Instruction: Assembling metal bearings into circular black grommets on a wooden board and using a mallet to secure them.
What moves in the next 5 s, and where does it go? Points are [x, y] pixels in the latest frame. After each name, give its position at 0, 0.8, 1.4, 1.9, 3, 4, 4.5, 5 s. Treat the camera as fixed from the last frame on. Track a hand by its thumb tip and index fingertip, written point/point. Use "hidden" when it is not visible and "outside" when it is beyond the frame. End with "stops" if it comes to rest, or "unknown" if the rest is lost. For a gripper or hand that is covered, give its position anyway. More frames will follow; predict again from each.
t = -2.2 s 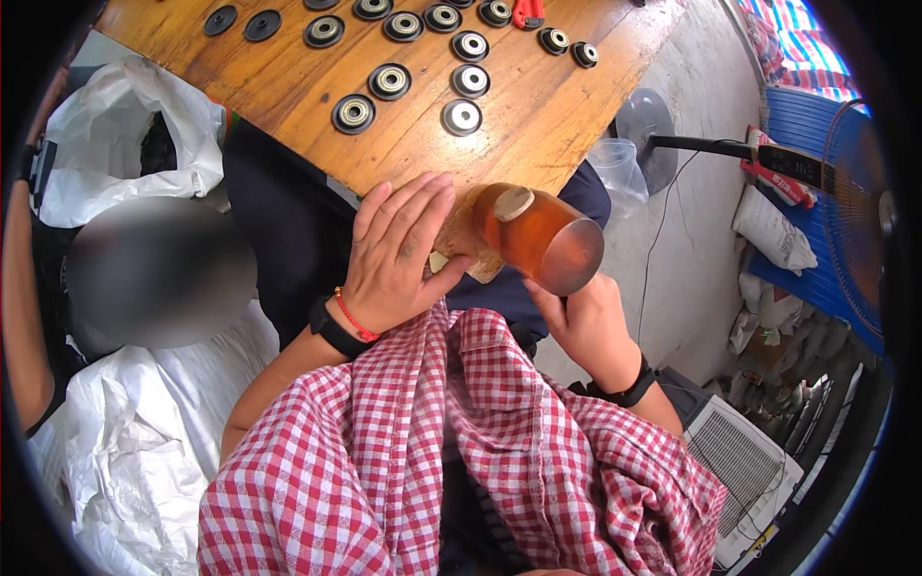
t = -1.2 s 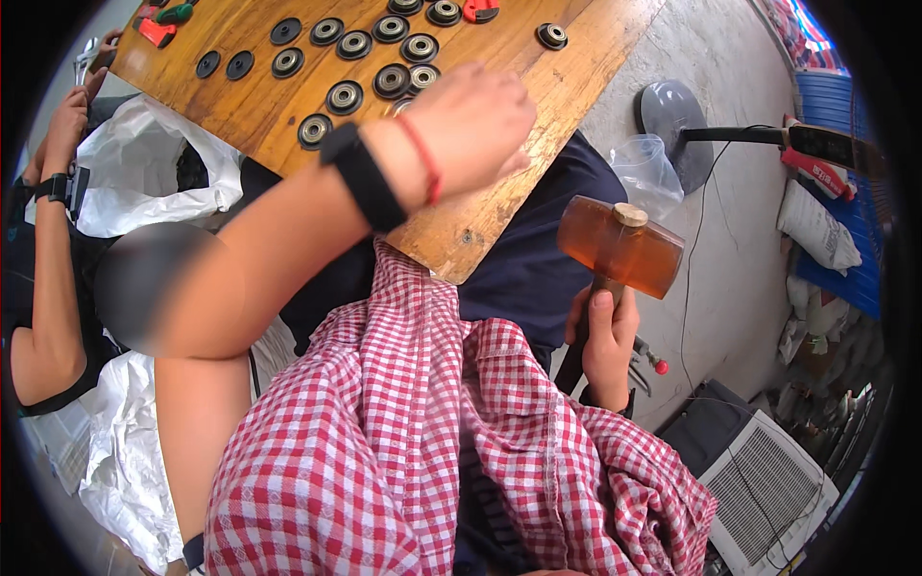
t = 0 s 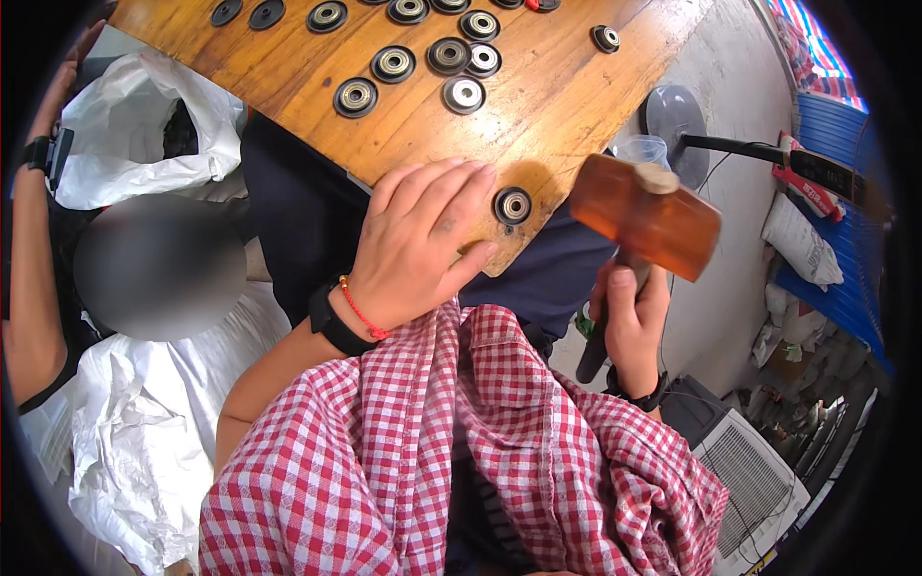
amber mallet: [644, 222] [610, 231] [566, 207] [559, 199] hidden hidden hidden hidden
red utility knife: [539, 4] [539, 4] [539, 4] [539, 4] [539, 4] [599, 239] [553, 283] [561, 282]
black grommet with metal bearing: [605, 39] hidden hidden hidden [474, 219] [492, 248] [502, 243] [510, 257]
left hand: [487, 248]/[487, 164] [477, 148]/[498, 86] [470, 250]/[443, 165] [480, 247]/[458, 163] [477, 248]/[483, 182] [485, 247]/[486, 229] [498, 245]/[491, 243] [508, 260]/[511, 258]
right hand: [613, 267]/[610, 251] [591, 275]/[578, 270] [567, 268]/[585, 238] [569, 261]/[577, 228] [699, 234]/[701, 228] [615, 257]/[582, 203] [555, 300]/[534, 262] unknown

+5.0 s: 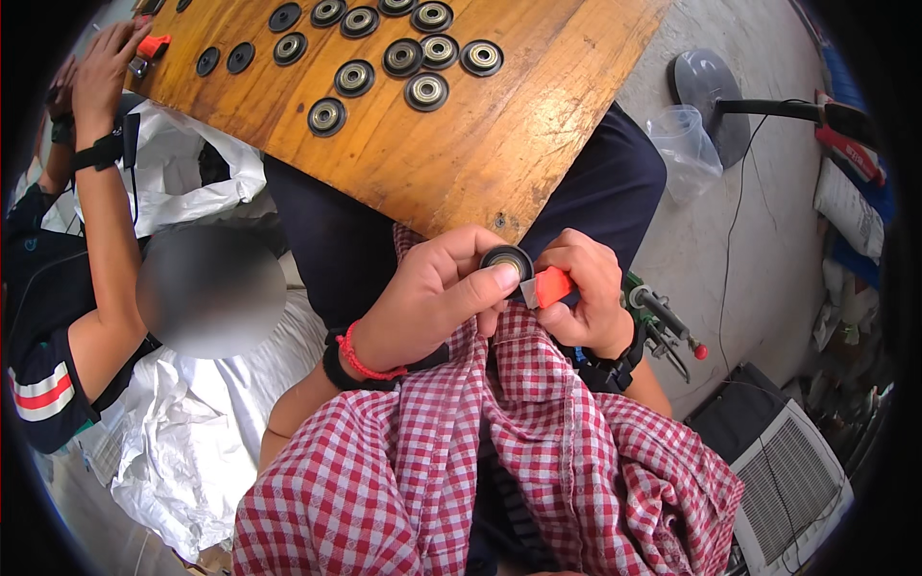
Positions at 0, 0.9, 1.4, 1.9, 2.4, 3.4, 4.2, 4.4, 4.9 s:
red utility knife: [571, 284] [583, 282] [598, 229] [538, 74] [556, 246] [537, 305] [640, 127] outside outside
black grommet with metal bearing: [481, 58] [481, 58] [481, 58] [520, 88] [482, 257] [475, 287] [429, 225] [375, 101] [367, 96]
black grommet with metal bearing: [506, 269] [505, 278] [475, 232] [502, 120] stops
left hand: [506, 272]/[513, 268] [495, 277]/[513, 283] [487, 253]/[494, 231] [461, 232]/[479, 208] [476, 260]/[485, 246] [466, 288]/[478, 273] [426, 244]/[433, 211] [371, 128]/[336, 83] [472, 198]/[438, 16]

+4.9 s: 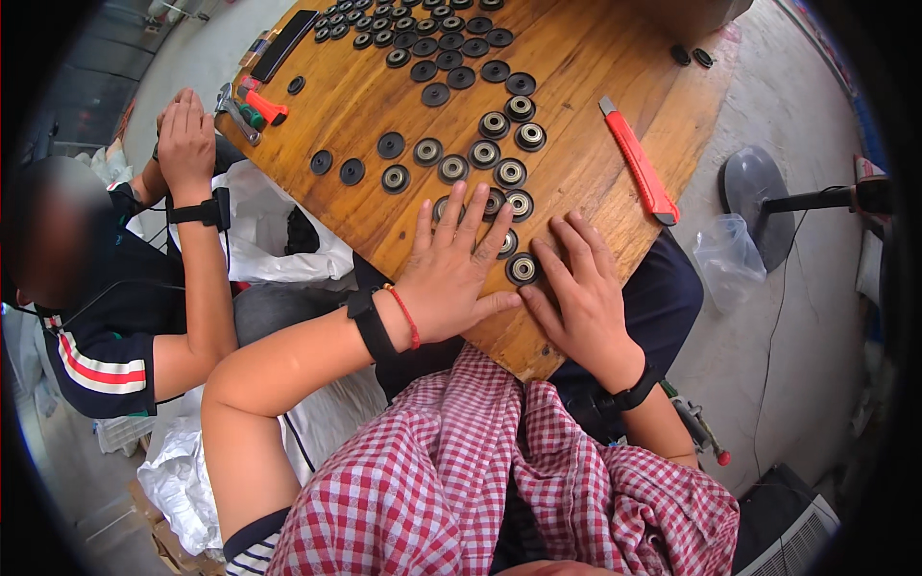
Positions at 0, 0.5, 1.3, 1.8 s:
red utility knife: [638, 161] [605, 141] [539, 351] [543, 347]
black grommet with metal bearing: [452, 168] [476, 237] [508, 336] [516, 341]
left hand: [513, 300]/[504, 207] [440, 183]/[449, 159] [502, 336]/[510, 324] [512, 344]/[523, 337]
right hand: [532, 295]/[541, 247] [623, 186]/[628, 151] [527, 371]/[540, 342] [528, 366]/[546, 338]

